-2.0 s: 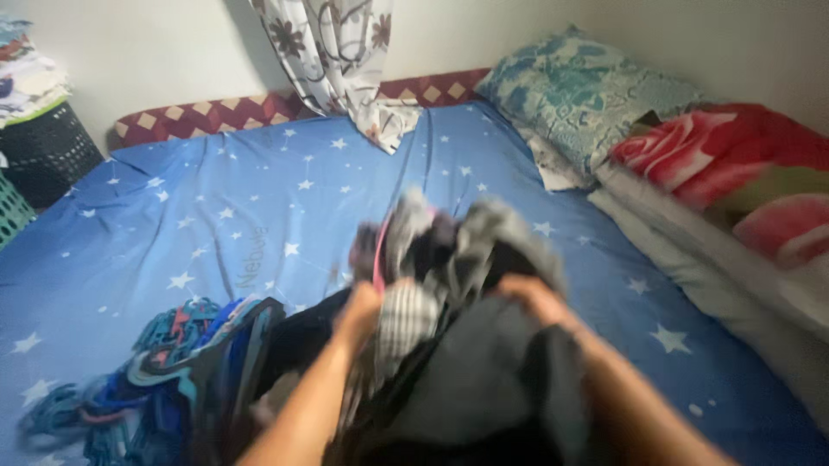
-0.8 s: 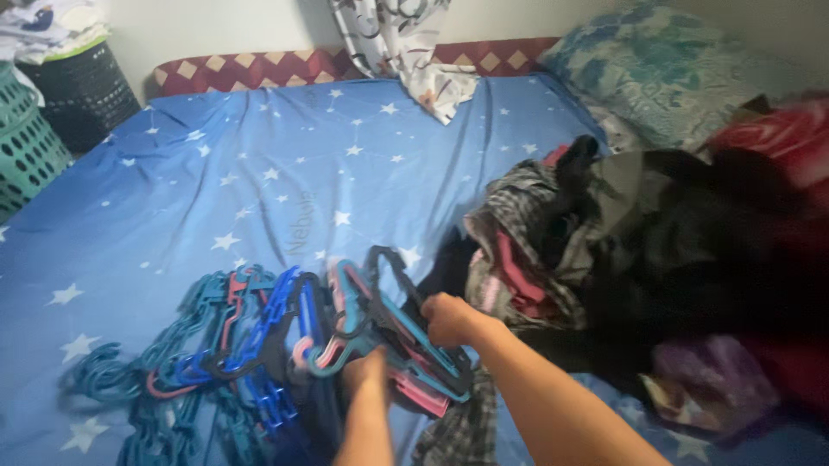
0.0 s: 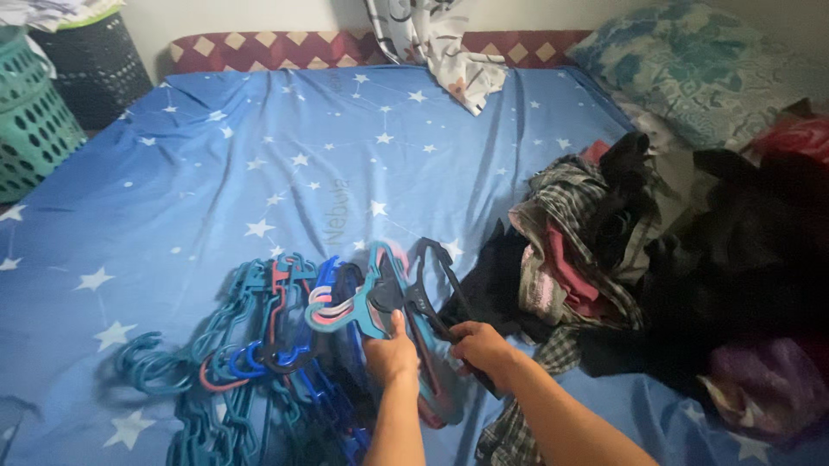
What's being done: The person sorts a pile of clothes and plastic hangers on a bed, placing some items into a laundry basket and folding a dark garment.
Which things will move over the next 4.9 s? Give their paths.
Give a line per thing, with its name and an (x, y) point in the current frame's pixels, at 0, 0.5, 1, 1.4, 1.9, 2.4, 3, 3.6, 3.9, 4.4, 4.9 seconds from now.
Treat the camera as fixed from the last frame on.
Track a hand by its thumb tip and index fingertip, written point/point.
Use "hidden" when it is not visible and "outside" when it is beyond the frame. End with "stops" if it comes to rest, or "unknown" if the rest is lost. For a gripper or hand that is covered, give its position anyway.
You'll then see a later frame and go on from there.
bunch of plastic hangers: (337, 343) (328, 331) (314, 329) (291, 328) (284, 337) (232, 342) (51, 380) outside outside outside (28, 372)
left hand: (398, 310)/(384, 318) (402, 285)/(394, 323) (359, 333)/(337, 336) (326, 339)/(277, 350) (205, 344)/(202, 364) (195, 347)/(200, 378) (30, 392)/(55, 384) outside outside outside (196, 370)/(185, 355)
right hand: (449, 350)/(445, 332) (405, 323)/(398, 319) (439, 304)/(431, 305) (397, 324)/(384, 325) (303, 335)/(313, 335) (228, 349)/(235, 352) outside outside outside outside (308, 282)/(316, 274)

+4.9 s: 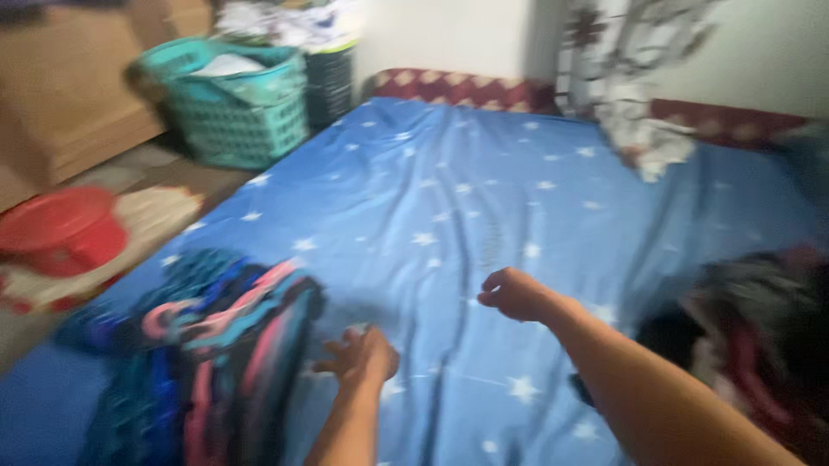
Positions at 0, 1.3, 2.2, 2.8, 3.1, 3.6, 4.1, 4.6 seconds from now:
black and gray garment: (771, 291) outside (741, 351) (653, 347) (655, 350) (689, 339) (698, 319) (747, 306)
left hand: (385, 349)/(373, 333) outside (569, 278)/(592, 265) (593, 373)/(593, 372) (594, 401)/(597, 382) (645, 316)/(648, 317) (639, 285)/(621, 287) (821, 159)/(778, 172)
right hand: (486, 300)/(490, 294) outside (704, 386)/(674, 339) (723, 400)/(701, 380) (731, 409)/(727, 398) (741, 318)/(714, 321) (757, 270)/(748, 282) (675, 358)/(649, 355)

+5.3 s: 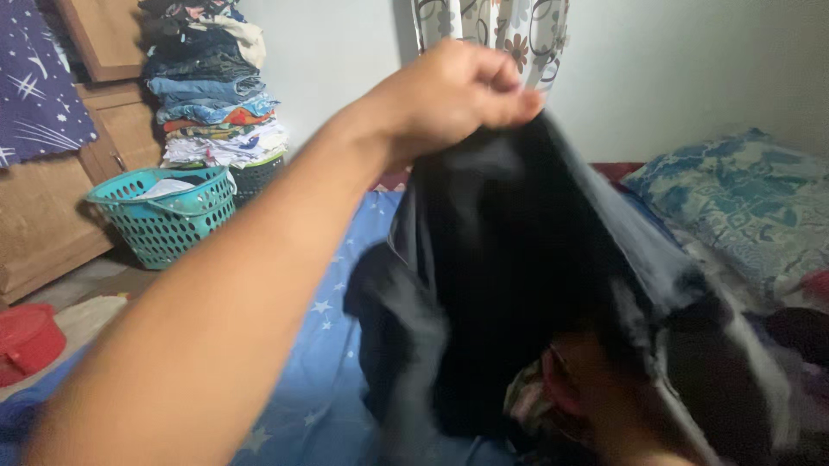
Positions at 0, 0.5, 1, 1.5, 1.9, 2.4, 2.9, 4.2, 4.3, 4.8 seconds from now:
black and gray garment: (531, 278) (413, 367) (454, 294) (488, 378) (470, 283) (479, 304) (478, 296) (433, 320) (419, 325) (396, 304)
left hand: (529, 110)/(502, 124) (319, 257)/(296, 255) (326, 199)/(340, 212) (367, 321)/(377, 332) (339, 184)/(342, 170) (343, 181)/(350, 169) (333, 184)/(326, 177) (418, 181)/(424, 175) (400, 203)/(405, 194) (311, 207)/(317, 193)
right hand: (476, 300)/(456, 299) (526, 276)/(500, 273) (639, 139)/(617, 154) (624, 259)/(607, 275) (621, 155)/(617, 148) (646, 175)/(640, 160) (682, 200)/(691, 201) (493, 275)/(510, 252) (507, 251)/(515, 242) (427, 172)/(426, 154)

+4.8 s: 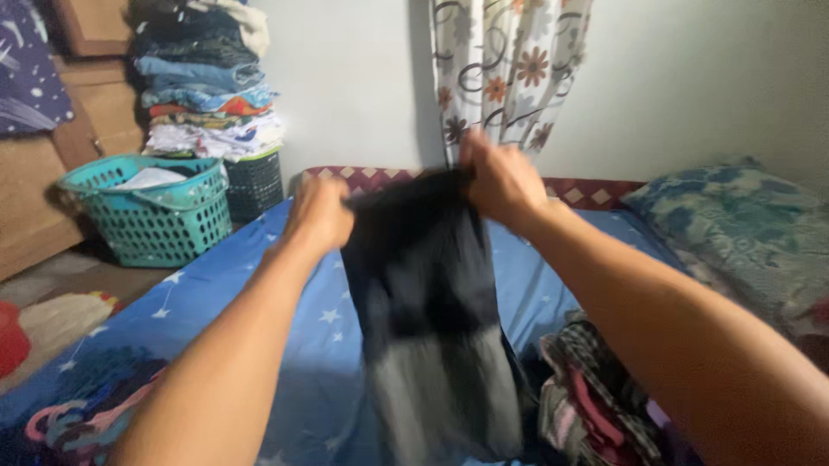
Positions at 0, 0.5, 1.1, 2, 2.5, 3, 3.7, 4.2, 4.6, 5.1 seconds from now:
black and gray garment: (427, 317) (353, 391) (360, 427) (369, 436) (372, 420) (357, 455) outside (366, 439) (359, 426) (355, 340)
left hand: (340, 206)/(346, 192) (322, 463)/(339, 446) outside/(398, 454) (329, 439)/(324, 455) (318, 439)/(323, 397) (361, 398)/(356, 385) (365, 401)/(354, 398) (367, 423)/(357, 401) (323, 431)/(282, 427) (323, 326)/(303, 306)
right hand: (471, 179)/(472, 159) (435, 367)/(423, 364) (434, 449)/(408, 428) (443, 427)/(451, 465) (410, 377)/(410, 369) (379, 427)/(366, 395) (382, 439)/(390, 394) (369, 444)/(376, 401) (418, 443)/(454, 414) (407, 332)/(410, 340)

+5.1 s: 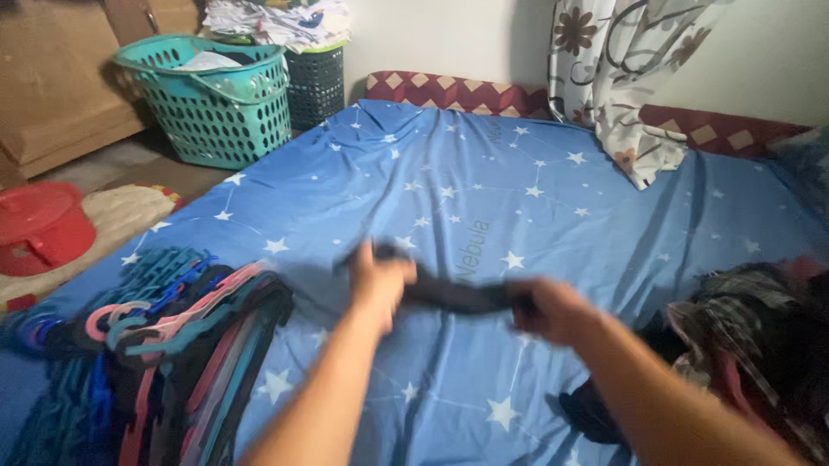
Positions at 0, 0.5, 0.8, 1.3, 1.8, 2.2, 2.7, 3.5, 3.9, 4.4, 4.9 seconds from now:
black and gray garment: (440, 287) (432, 263) (435, 275) stops
navy purple top with white print: hidden hidden outside outside outside outside outside (701, 442) (729, 454) (792, 458) outside
left hand: (410, 271)/(380, 242) (416, 267)/(402, 236) (442, 345)/(432, 309) (482, 401)/(466, 383) outside (787, 276)/(780, 258) (765, 307)/(760, 285) (525, 425)/(518, 398) (539, 384)/(532, 385) (509, 299)/(499, 289) (768, 317)/(749, 312)
right hand: (508, 284)/(512, 294) (488, 292)/(490, 282) (591, 326)/(582, 309) outside outside/(818, 392) outside (749, 458)/(726, 433) outside outside outside (771, 348)/(760, 329)

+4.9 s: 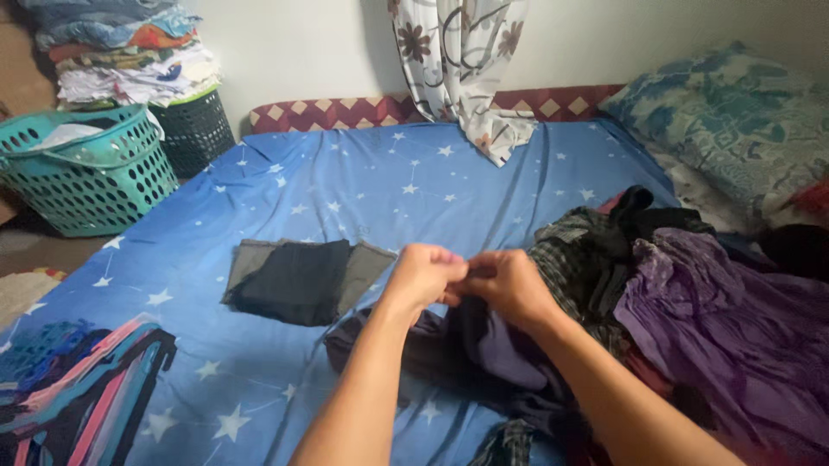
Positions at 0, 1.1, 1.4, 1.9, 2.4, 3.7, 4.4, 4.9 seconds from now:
navy purple top with white print: (486, 356) (483, 361) (476, 355) (470, 359) (471, 353) (337, 202) (382, 179) (224, 165)
left hand: (465, 263)/(465, 263) (458, 293)/(466, 261) (454, 301)/(470, 267) (488, 288)/(479, 275) (452, 267)/(452, 270) outside outside (94, 28)/(101, 24)
right hand: (460, 285)/(463, 273) (471, 295)/(478, 304) (491, 285)/(497, 291) (480, 269)/(482, 268) (492, 277)/(489, 278) (626, 92)/(606, 98) outside (533, 73)/(522, 75)

